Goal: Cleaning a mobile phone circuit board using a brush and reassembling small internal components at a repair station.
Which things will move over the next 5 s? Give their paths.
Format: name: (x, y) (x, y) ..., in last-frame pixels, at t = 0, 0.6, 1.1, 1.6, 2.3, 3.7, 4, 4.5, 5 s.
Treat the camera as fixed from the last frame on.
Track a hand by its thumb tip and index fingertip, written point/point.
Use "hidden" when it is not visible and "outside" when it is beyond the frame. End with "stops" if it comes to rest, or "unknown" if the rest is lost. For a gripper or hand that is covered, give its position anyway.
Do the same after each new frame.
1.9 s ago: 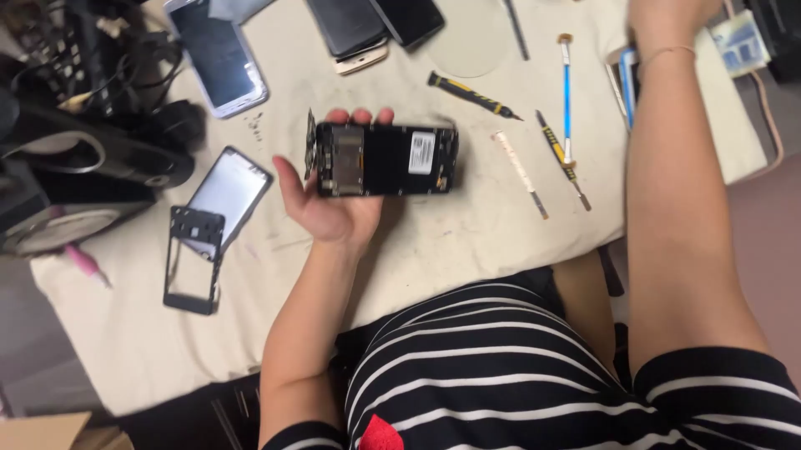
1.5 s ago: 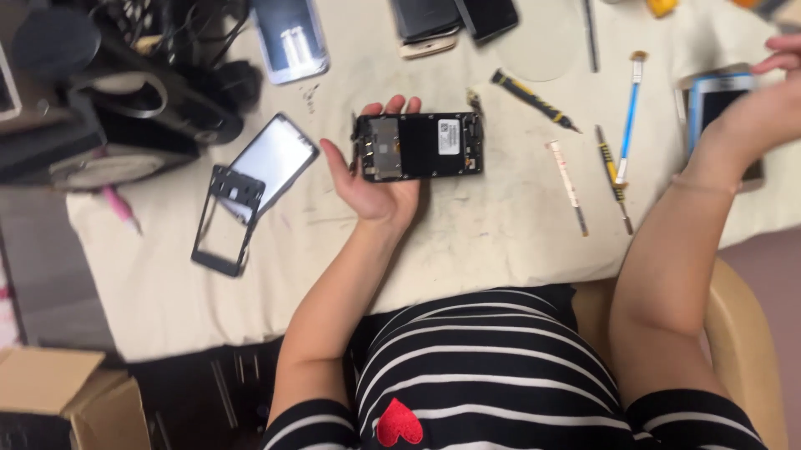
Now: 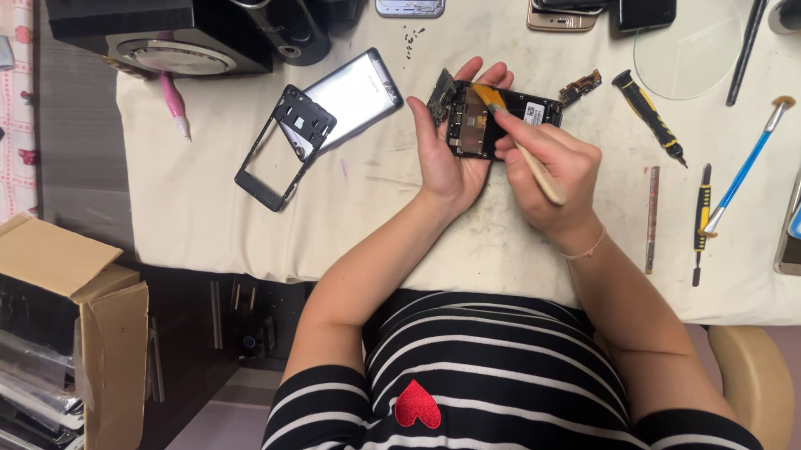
opened black phone chassis with mainboard: (498, 122) (505, 129) (504, 127) (499, 134) (494, 122) (493, 113) (471, 104) (469, 101) (480, 110)
flat wooden brush with orange bristles: (519, 145) (523, 150) (526, 162) (546, 125) (585, 118) (528, 139) (550, 155) (558, 156) (553, 131)
small narrow circuit board: (579, 87) (587, 91) (584, 92) (586, 90) hidden (566, 80) (538, 63) (540, 62) (548, 75)
left hand: (408, 97)/(480, 62) (417, 99)/(483, 67) (417, 97)/(480, 74) (415, 95)/(479, 73) (399, 91)/(468, 65) (387, 89)/(453, 65) (368, 86)/(431, 57) (366, 84)/(426, 56) (379, 87)/(441, 59)
right hand: (514, 147)/(504, 114) (509, 145)/(494, 128) (515, 143)/(490, 141) (539, 116)/(522, 91) (547, 93)/(544, 81) (521, 136)/(507, 115) (540, 136)/(518, 134) (542, 148)/(516, 144) (545, 125)/(547, 116)

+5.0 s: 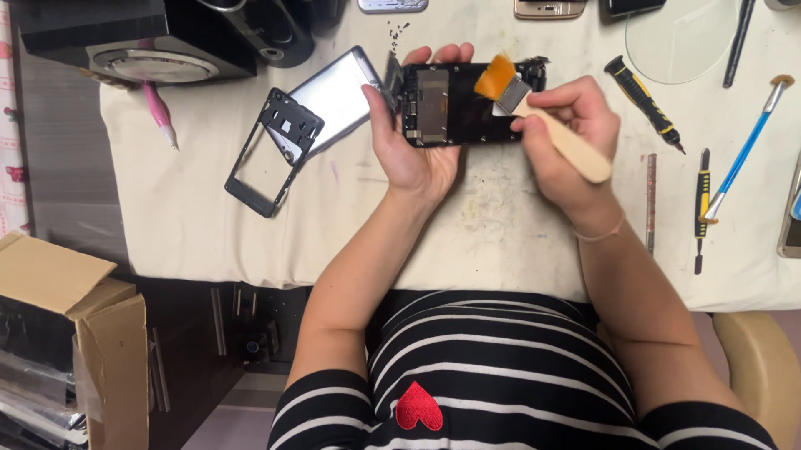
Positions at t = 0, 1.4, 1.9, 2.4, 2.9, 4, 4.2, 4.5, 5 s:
opened black phone chassis with mainboard: (467, 104) (458, 103) (440, 97) (449, 104) (448, 103) (448, 111) (445, 110) (436, 105) (418, 102)
flat wooden brush with orange bristles: (543, 121) (532, 115) (487, 163) (510, 141) (513, 147) (499, 177) (508, 171) (502, 187) (520, 174)
left hand: (364, 84)/(424, 54) (385, 105)/(470, 44) (370, 83)/(447, 36) (380, 81)/(461, 35) (379, 88)/(462, 41) (372, 92)/(484, 55) (376, 90)/(480, 60) (365, 90)/(472, 55) (340, 88)/(445, 39)
right hand: (534, 116)/(536, 106) (495, 172)/(516, 109) (463, 165)/(471, 139) (486, 145)/(480, 130) (497, 141)/(494, 131) (483, 164)/(482, 152) (490, 173)/(486, 162) (486, 175)/(482, 165) (499, 175)/(491, 167)

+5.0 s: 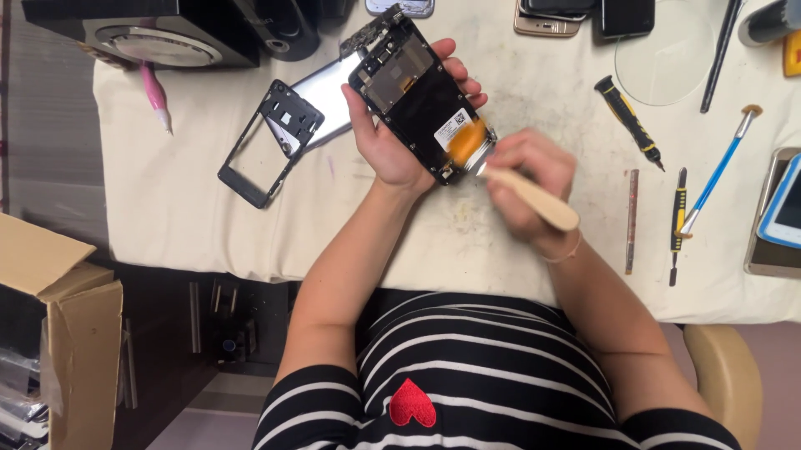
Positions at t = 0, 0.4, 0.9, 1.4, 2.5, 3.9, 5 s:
opened black phone chassis with mainboard: (421, 103) (411, 97) (404, 97) (403, 96) (449, 108) (468, 131) (453, 135)
flat wooden brush with orange bristles: (513, 179) (508, 206) (529, 174) (508, 180) (504, 194) (528, 119) (483, 154)
small narrow circuit board: hidden (484, 129) hidden hidden (505, 148) hidden hidden
left hand: (345, 84)/(450, 44) (333, 86)/(436, 41) (327, 92)/(427, 39) (324, 91)/(421, 36) (390, 83)/(445, 39) (422, 102)/(450, 84) (404, 85)/(470, 51)
right hand: (493, 179)/(486, 171) (495, 192)/(487, 188) (507, 150)/(521, 142) (491, 178)/(497, 179) (490, 175)/(501, 191) (504, 116)/(516, 121) (464, 148)/(471, 155)

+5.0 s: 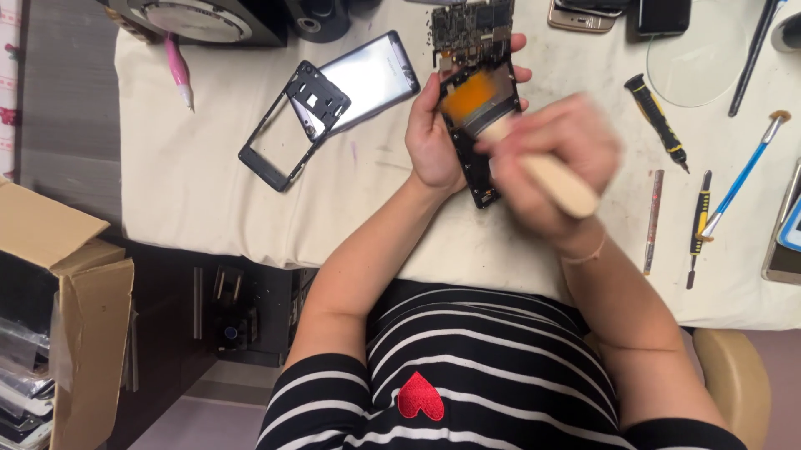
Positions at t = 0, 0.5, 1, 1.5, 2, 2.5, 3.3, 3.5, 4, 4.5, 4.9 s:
opened black phone chassis with mainboard: (483, 127) (477, 124) (476, 121) (464, 114) (460, 109) (455, 107) (453, 111) (454, 111) (464, 119) (486, 137) (487, 140)
flat wooden brush with orange bristles: (519, 145) (534, 125) (543, 144) (548, 173) (547, 195) (609, 178) (565, 174) (542, 193) (543, 196) (540, 176) (542, 157)
left hand: (437, 73)/(506, 42) (425, 75)/(492, 41) (416, 73)/(487, 38) (404, 71)/(475, 30) (391, 69)/(464, 30) (378, 67)/(446, 33) (377, 72)/(441, 41) (380, 71)/(439, 43) (397, 64)/(460, 50) (453, 52)/(528, 54) (458, 56)/(534, 58)
right hand: (500, 138)/(507, 145) (505, 128)/(510, 138) (515, 146)/(521, 163) (521, 178)/(534, 192) (524, 189)/(535, 199) (611, 160)/(613, 165) (545, 168)/(544, 177) (523, 173)/(527, 175) (511, 175)/(534, 168) (541, 179)/(514, 175) (534, 164)/(524, 166)

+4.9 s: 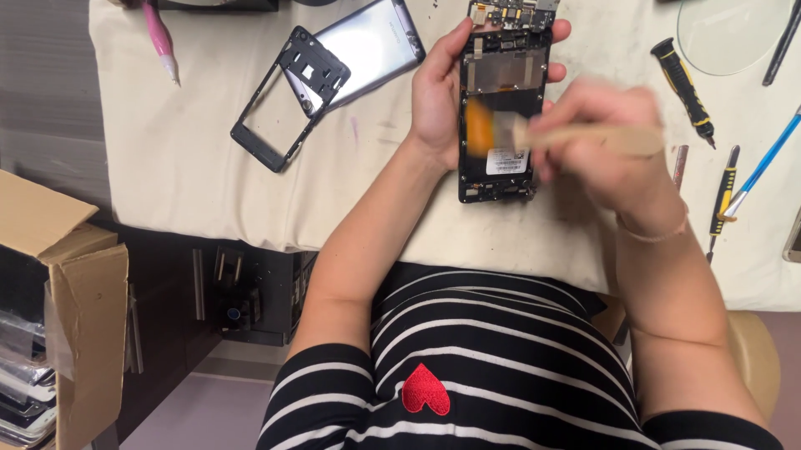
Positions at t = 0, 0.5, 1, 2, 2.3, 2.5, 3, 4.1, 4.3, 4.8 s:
opened black phone chassis with mainboard: (501, 115) (498, 110) (491, 103) (501, 119) (505, 123) (504, 123) (471, 95) (483, 85) (489, 86) (510, 112)
flat wooden brush with orange bristles: (563, 135) (559, 148) (579, 186) (601, 114) (593, 93) (562, 104) (587, 143) (599, 135) (585, 138) (654, 131)
small narrow circuit board: hidden hidden hidden (529, 189) (529, 193) (530, 192) hidden (553, 123) (557, 131) (548, 166)
left hand: (471, 19)/(557, 21) (465, 13)/(548, 15) (454, 9)/(534, 8) (472, 21)/(542, 19) (473, 26)/(515, 36) (474, 25)/(556, 31) (405, 10)/outside (395, 32)/outside (405, 30)/outside (494, 23)/(520, 29)
right hand: (553, 142)/(543, 145) (544, 158)/(537, 169) (572, 174)/(558, 182) (605, 90)/(593, 96) (587, 84)/(584, 87) (555, 94)/(555, 86) (582, 135)/(570, 136) (597, 134)/(593, 142) (563, 152)/(581, 151) (636, 179)/(620, 139)

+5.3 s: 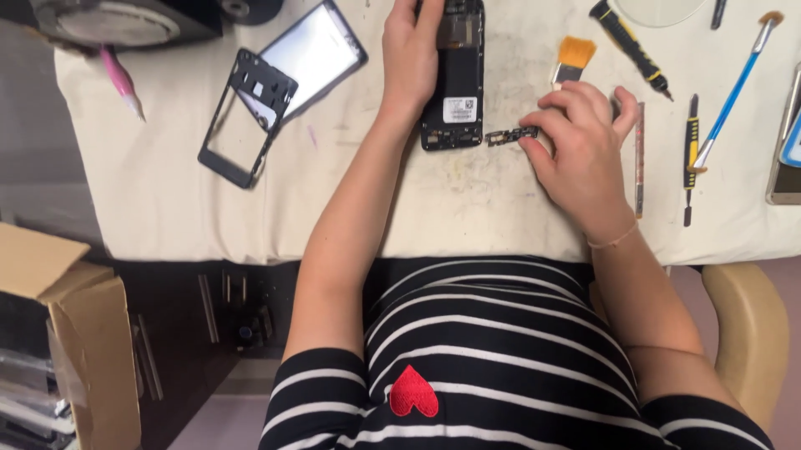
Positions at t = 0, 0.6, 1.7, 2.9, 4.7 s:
opened black phone chassis with mainboard: (453, 72) (468, 81) stops
flat wooden brush with orange bristles: (566, 100) (566, 100) (566, 100) (598, 99) (607, 85)
small narrow circuit board: (512, 135) (519, 133) (521, 127) (528, 128) (528, 128)
left hand: outside (491, 101)/(493, 88) (459, 55)/(449, 60) (434, 158)/(434, 41) (447, 56)/(429, 60)
right hand: (521, 136)/(526, 126) (533, 126)/(532, 122) (538, 119)/(544, 111) (595, 98)/(593, 81) outside

